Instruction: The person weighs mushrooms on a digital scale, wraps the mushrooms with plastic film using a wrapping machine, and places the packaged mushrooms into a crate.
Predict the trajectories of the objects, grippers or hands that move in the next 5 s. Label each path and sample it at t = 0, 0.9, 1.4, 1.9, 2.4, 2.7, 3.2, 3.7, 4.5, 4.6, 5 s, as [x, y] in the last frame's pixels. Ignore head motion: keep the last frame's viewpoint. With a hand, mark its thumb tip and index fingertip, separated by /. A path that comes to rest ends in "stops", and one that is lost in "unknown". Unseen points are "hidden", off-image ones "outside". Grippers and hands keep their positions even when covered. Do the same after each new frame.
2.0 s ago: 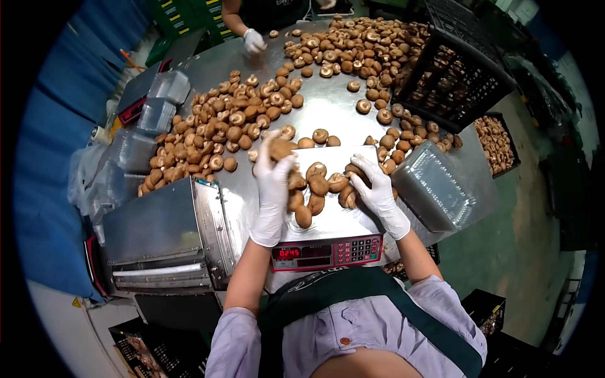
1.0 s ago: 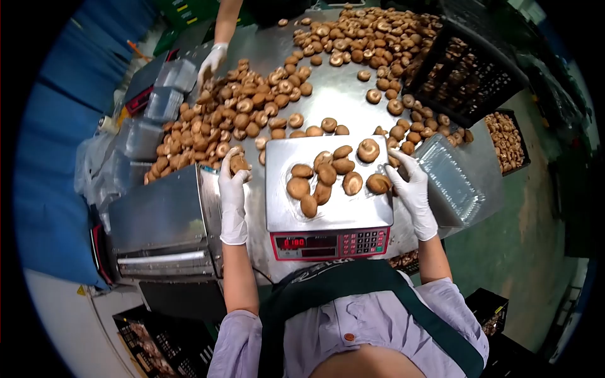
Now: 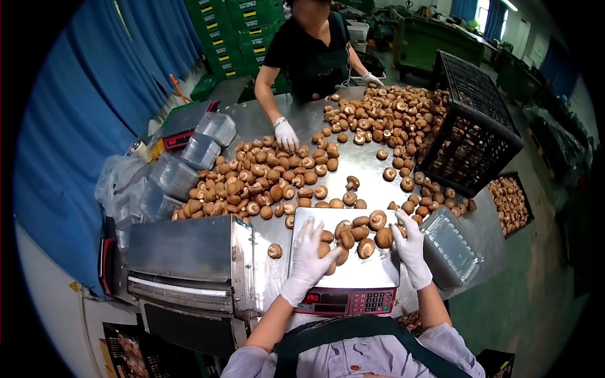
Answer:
clear plastic mushroom tray: [352, 241] [352, 241] [352, 241] [352, 241] [352, 241] [352, 241] [352, 241] [352, 241] [352, 241] [352, 241] [350, 257]
left hand: [336, 250]/[320, 223] [338, 243]/[337, 218] [282, 243]/[281, 233] [287, 247]/[287, 236] [328, 239]/[329, 224] [323, 234]/[326, 221] [335, 241]/[337, 229] [343, 242]/[349, 225] [292, 229]/[290, 218] [285, 237]/[283, 228] [311, 257]/[312, 254]
right hand: [392, 229]/[398, 214] [391, 226]/[393, 212] [406, 220]/[406, 211] [405, 215]/[404, 210] [400, 220]/[398, 215] [400, 220]/[399, 215] [398, 220]/[397, 215] [388, 231]/[388, 227] [412, 219]/[410, 215] [411, 217]/[409, 213] [395, 231]/[397, 234]

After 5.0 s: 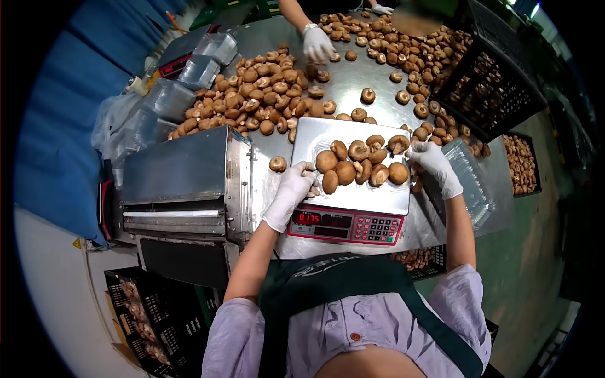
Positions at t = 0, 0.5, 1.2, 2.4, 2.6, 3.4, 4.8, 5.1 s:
clear plastic mushroom tray: [359, 166] [266, 158] [153, 183] [151, 182] [151, 182] [155, 183] [180, 277] [172, 274]
sheet of clear plastic film: hidden hidden hidden [119, 144] [170, 163] [165, 179] [187, 269] [180, 269]
left hand: [314, 172]/[315, 169] [224, 160]/[229, 154] [141, 185]/[144, 186] [102, 158]/[101, 150] [147, 158]/[149, 146] [142, 177]/[147, 183] [160, 273]/[164, 277] [172, 275]/[177, 278]
right hand: [408, 153]/[409, 158] [335, 147]/[341, 154] [193, 166]/[201, 170] [146, 140]/[145, 128] [190, 148]/[188, 139] [188, 169]/[200, 169] [218, 274]/[234, 275] [200, 269]/[197, 265]

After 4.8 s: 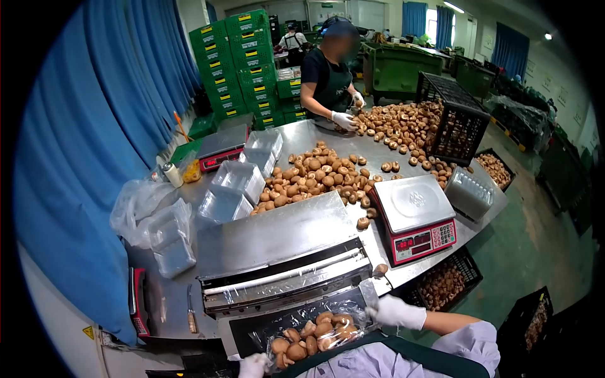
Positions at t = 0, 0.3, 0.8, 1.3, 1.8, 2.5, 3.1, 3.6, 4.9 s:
clear plastic mushroom tray: [312, 337] [314, 330] [328, 341] [303, 362] outside outside hidden hidden hidden
clear plastic mushroom tray: hidden hidden hidden hidden hidden hidden hidden [466, 192] [413, 203]
brown shiitake mushroom: [381, 270] [381, 270] hidden hidden hidden hidden hidden [401, 254] hidden
sheet of clear plastic film: [312, 331] [314, 327] [328, 336] [312, 355] outside outside hidden hidden hidden
left hand: [264, 354]/[267, 359] [302, 339]/[306, 342] [313, 326]/[318, 324] [251, 350]/[266, 346] outside outside outside/[212, 377] [405, 271]/[400, 262] [349, 215]/[350, 217]
right hand: [361, 309]/[369, 310] [345, 311]/[334, 313] [372, 276]/[354, 293] [293, 336]/[298, 359] [290, 357]/[286, 359] [282, 356]/[280, 358] [371, 271]/[364, 269] [472, 199]/[472, 195] [416, 175]/[411, 174]

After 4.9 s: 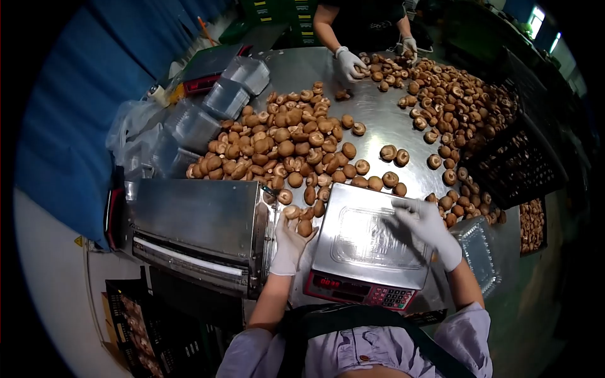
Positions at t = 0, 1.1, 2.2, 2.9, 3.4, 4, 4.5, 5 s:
handful of brown mushrooms: [300, 220] [304, 197] [300, 185] [395, 220] [401, 240] [392, 249] stops
left hand: [282, 211]/[294, 208] [278, 187]/[302, 184] [274, 174]/[294, 173] [382, 196]/[373, 183] [375, 242]/[373, 215] [301, 267]/[298, 253] [298, 282]/[297, 270] [369, 260]/[383, 236]
right hand: [394, 213]/[394, 203] [307, 152]/[300, 156] [287, 168]/[286, 162] [396, 206]/[399, 192] [416, 244]/[420, 238] [440, 251]/[447, 240] [436, 256]/[441, 246] [425, 239]/[430, 229]

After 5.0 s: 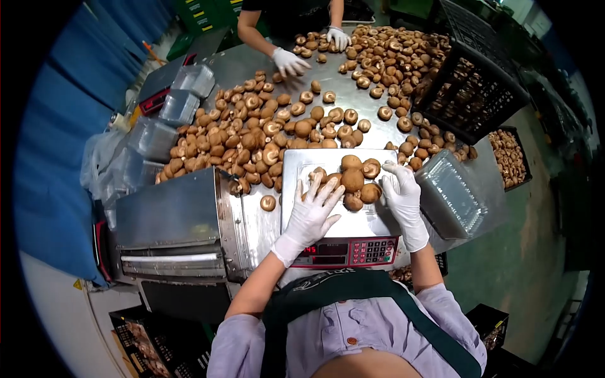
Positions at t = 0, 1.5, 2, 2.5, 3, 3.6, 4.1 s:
brown shiitake mushroom: [268, 202] [268, 202] [268, 202] [268, 202] [268, 202] [268, 196] [290, 193]
left hand: [335, 215]/[340, 186] [312, 184]/[315, 160] [320, 189]/[310, 169] [342, 195]/[337, 167] [325, 176]/[315, 153] [273, 207]/[271, 194] [288, 192]/[289, 179]
right hand: [385, 179]/[387, 168] [375, 190]/[375, 172] [391, 199]/[385, 188] [365, 175]/[348, 158] [381, 193]/[371, 172] [398, 198]/[392, 190] [364, 210]/[363, 191]

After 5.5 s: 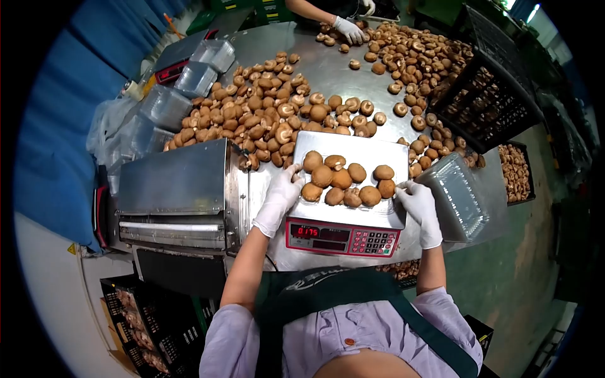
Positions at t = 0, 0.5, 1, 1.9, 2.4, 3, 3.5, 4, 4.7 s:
clear plastic mushroom tray: [348, 181] [301, 185] [169, 185] [155, 193] [155, 193] [155, 194] [176, 279] [180, 297] [161, 314]
handful of brown mushrooms: [348, 181] [299, 186] [166, 187] [155, 193] [155, 193] [155, 194] [176, 279] [180, 297] [161, 314]
brown shiitake mushroom: [322, 176] [267, 180] [150, 183] [143, 191] [143, 191] [144, 191] hidden hidden hidden
sheet of clear plastic film: hidden hidden hidden [142, 257] [168, 175] [167, 188] [182, 275] [186, 291] [172, 309]
left hand: [300, 179]/[297, 167] [249, 182]/[247, 168] [146, 188]/[147, 178] [116, 259]/[116, 260] [144, 166]/[144, 153] [141, 185]/[145, 185] [157, 270]/[158, 271] [156, 284]/[159, 287] [178, 311]/[184, 308]
right hand: [397, 189]/[400, 189] [363, 191]/[366, 193] [206, 182]/[215, 182] [194, 284]/[197, 282] [195, 155]/[190, 141] [195, 180]/[208, 178] [215, 283]/[221, 285] [227, 293]/[235, 293] [168, 293]/[163, 293]

